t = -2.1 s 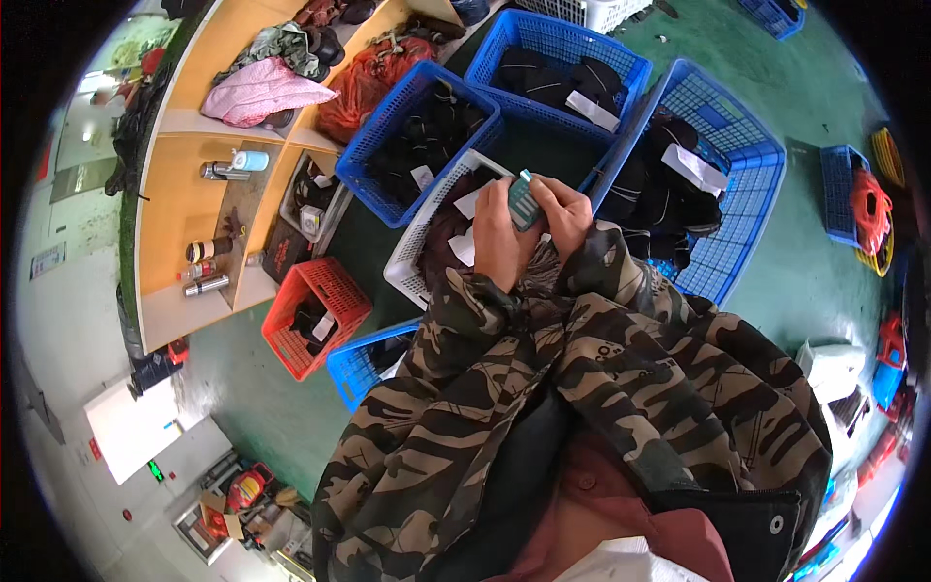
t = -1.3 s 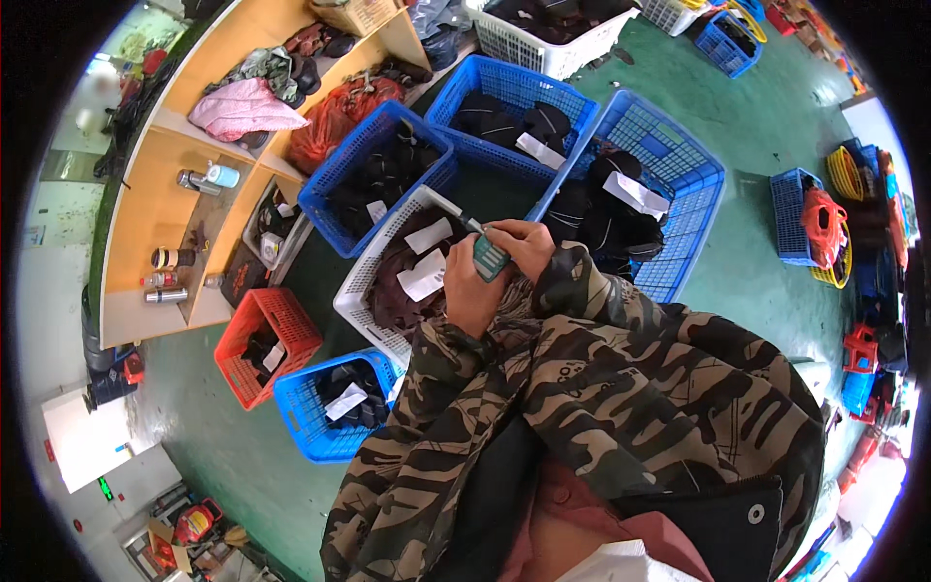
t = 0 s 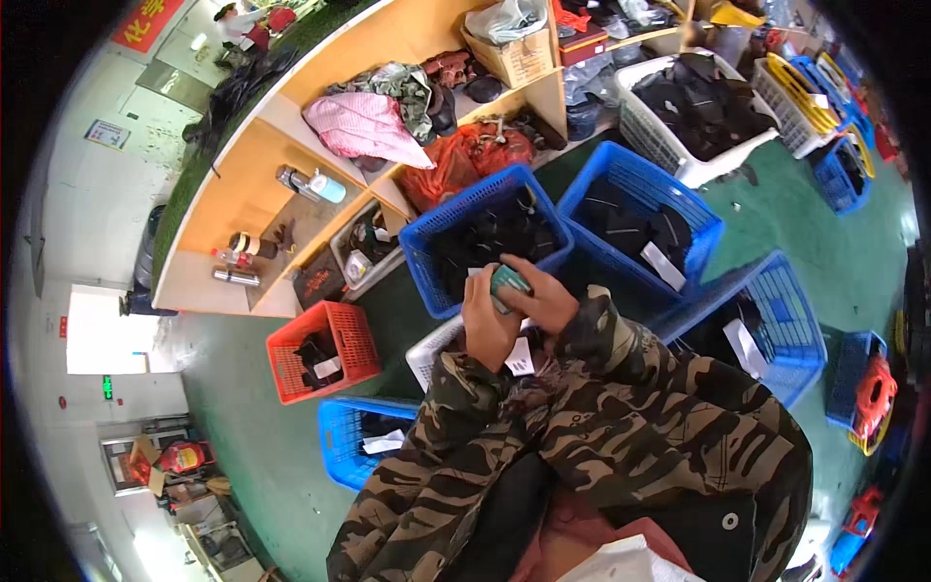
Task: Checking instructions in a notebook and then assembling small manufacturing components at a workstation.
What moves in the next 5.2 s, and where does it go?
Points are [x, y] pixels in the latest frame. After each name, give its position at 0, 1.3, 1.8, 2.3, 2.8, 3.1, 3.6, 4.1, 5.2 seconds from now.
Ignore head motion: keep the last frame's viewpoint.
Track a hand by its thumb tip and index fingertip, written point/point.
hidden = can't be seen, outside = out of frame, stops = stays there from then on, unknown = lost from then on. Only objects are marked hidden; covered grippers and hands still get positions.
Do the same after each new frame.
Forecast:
left hand: [513, 293]/[498, 265] [505, 28]/[504, 22] [487, 32]/[484, 25] [516, 40]/[512, 36] [533, 94]/[530, 86] [549, 274]/[544, 275] [561, 323]/[559, 328] [553, 412]/[549, 407] [545, 520]/[543, 514]
right hand: [503, 289]/[505, 256] [515, 39]/[516, 25] [490, 50]/[488, 39] [531, 48]/[531, 42] [514, 47]/[515, 44] [512, 40]/[513, 39] [600, 255]/[602, 255] [593, 333]/[596, 328] [618, 401]/[619, 394]

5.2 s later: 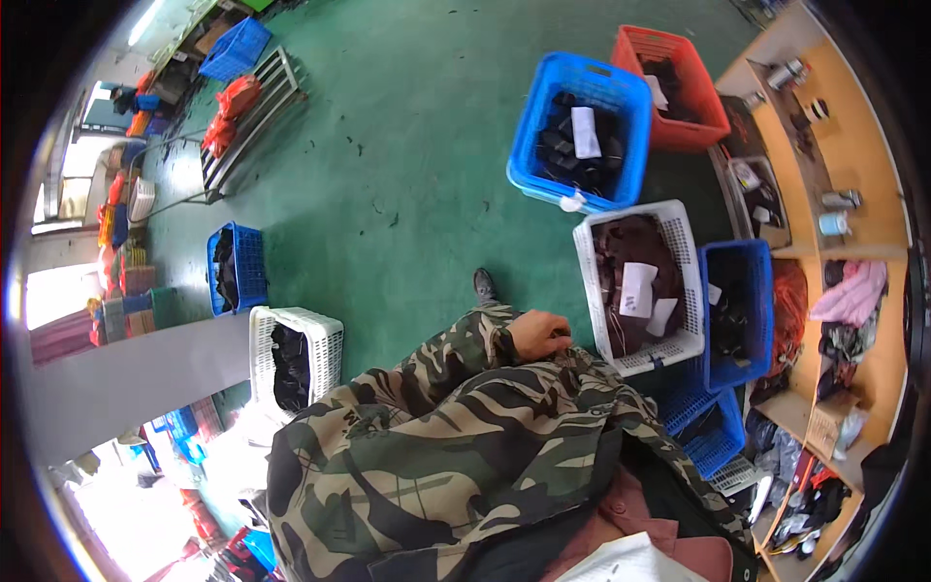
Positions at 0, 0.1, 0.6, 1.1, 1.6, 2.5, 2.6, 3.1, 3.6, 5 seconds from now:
olive rubber finger cot: hidden hidden hidden [361, 13] [337, 16] outside outside outside outside [259, 15]
grayish rubber finger cot: hidden hidden hidden [362, 3] [343, 7] outside outside outside outside [261, 12]
left hand: [568, 341]/[566, 334] [540, 320]/[539, 314] [503, 228]/[514, 214] [357, 40]/[355, 39] [335, 21]/[333, 20] outside outside outside outside [256, 15]/[257, 16]
right hand: [625, 417]/[625, 416] [613, 398]/[613, 397] [540, 242]/[541, 241] outside/[355, 3] [344, 2]/[337, 8] outside outside outside outside [261, 14]/[261, 15]

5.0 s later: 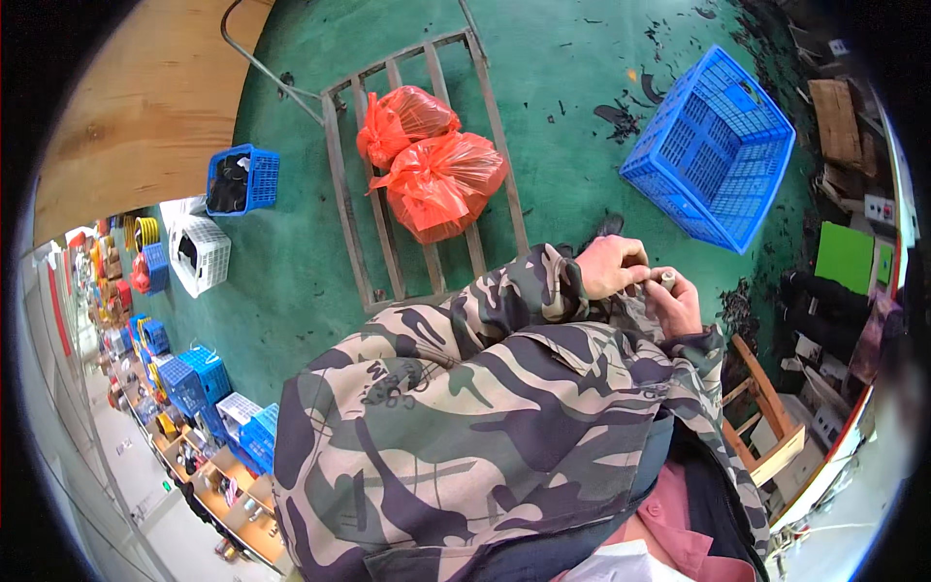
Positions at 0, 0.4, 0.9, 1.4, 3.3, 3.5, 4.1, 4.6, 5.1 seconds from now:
olive rubber finger cot: [646, 278] [683, 191] [785, 246] [765, 203] hidden hidden hidden hidden hidden
grayish rubber finger cot: [668, 278] [703, 196] [778, 238] [773, 220] hidden hidden hidden hidden hidden
left hand: [645, 273]/[642, 270] [673, 194]/[676, 189] [807, 256]/[813, 246] unknown
right hand: [652, 281]/[650, 279] [690, 196]/[683, 193] [774, 241]/[765, 243] [770, 214]/[761, 216] unknown

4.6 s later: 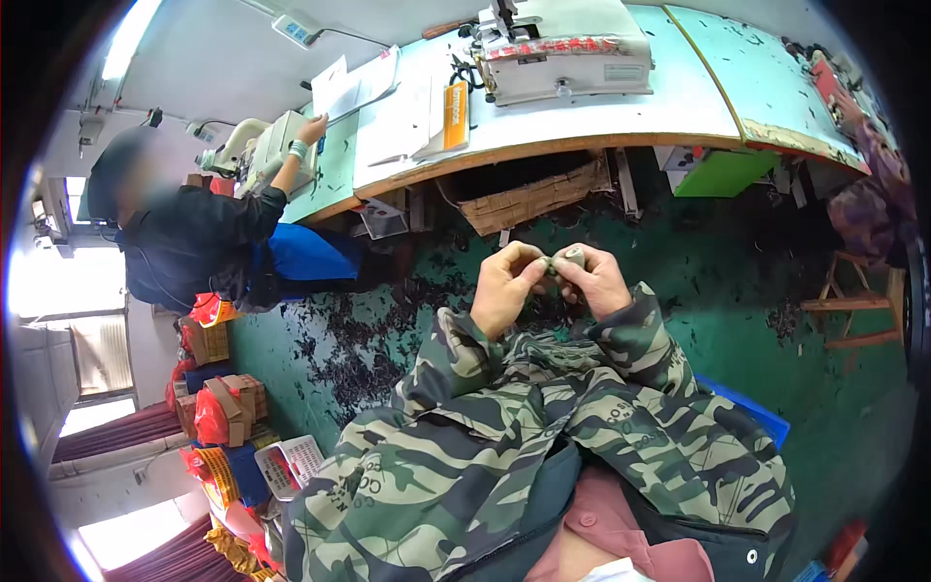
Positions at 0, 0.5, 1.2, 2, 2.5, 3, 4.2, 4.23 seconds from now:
olive rubber finger cot: [551, 266] [570, 166] [544, 73] [572, 62] [576, 85] stops
grayish rubber finger cot: [573, 258] [582, 172] [566, 89] [659, 107] hidden hidden hidden hidden
left hand: [543, 266]/[545, 263] [561, 164]/[564, 160] [530, 68]/[536, 69] [554, 59]/[559, 56] [556, 81]/[563, 80] [562, 70]/[566, 70] [568, 83]/[568, 80] [568, 82]/[568, 80]
right hand: [561, 262]/[558, 268] [573, 169]/[571, 167] [560, 68]/[556, 77] [657, 99]/[643, 102] [634, 272]/[638, 273] [595, 73]/[596, 76] [580, 81]/[587, 75] [580, 81]/[586, 75]

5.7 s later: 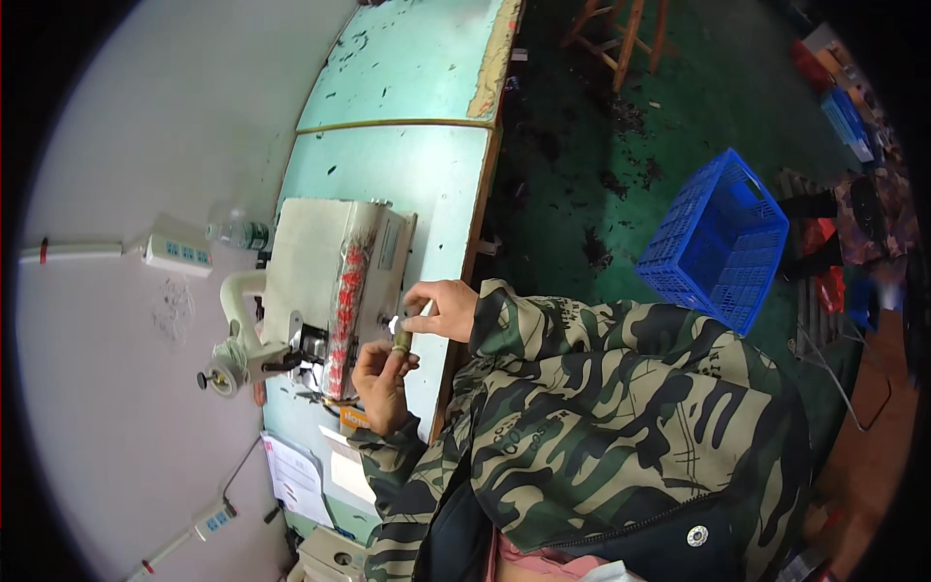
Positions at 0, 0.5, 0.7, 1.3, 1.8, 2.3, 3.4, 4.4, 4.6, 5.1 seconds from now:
olive rubber finger cot: [402, 340] [418, 305] [416, 316] [413, 328] [429, 310] [441, 327] [378, 446] [375, 440] [373, 457] [370, 480]
open notebook with orange cover: [351, 458] [351, 458] [351, 458] [351, 458] [351, 458] [351, 458] [351, 458] [351, 458] [351, 458] [376, 447]
left hand: [400, 350]/[395, 347] [411, 322]/[408, 316] [417, 321]/[414, 316] [415, 325]/[415, 323] [432, 322]/[423, 323] [441, 343]/[435, 333] [375, 447]/[363, 441] [370, 438]/[364, 434] [371, 455]/[362, 450] [366, 479]/[362, 484]
right hand: [409, 329]/[409, 317] [434, 301]/[433, 285] [424, 318]/[419, 302] [417, 334]/[408, 330] [435, 309]/[425, 301] [445, 322]/[429, 315] [388, 450]/[367, 435] [383, 449]/[386, 438] [380, 464]/[380, 451] [401, 434]/[392, 409]

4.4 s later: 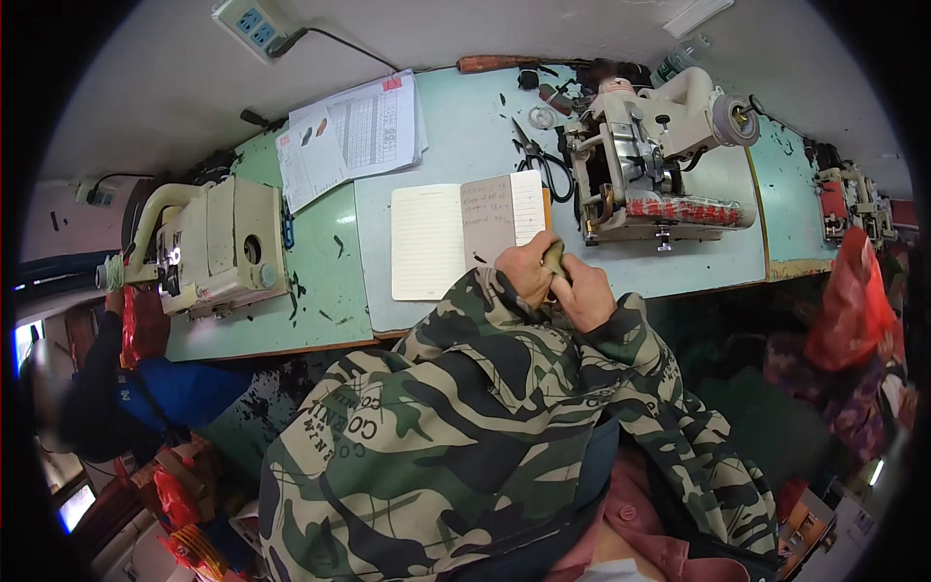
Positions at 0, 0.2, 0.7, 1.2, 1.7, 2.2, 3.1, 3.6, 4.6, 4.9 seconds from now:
olive rubber finger cot: [554, 258] [523, 259] [391, 244] [401, 238] [415, 235] [418, 235] [412, 234] [411, 235] [419, 234] [422, 234]
left hand: [554, 251]/[556, 240] [525, 255]/[528, 241] [395, 238]/[375, 233] [405, 232]/[406, 231] [421, 229]/[425, 223] stops
right hand: [553, 274]/[560, 270] [526, 274]/[535, 267] [520, 273]/[536, 250] [518, 268]/[526, 265] [523, 264]/[524, 266] stops

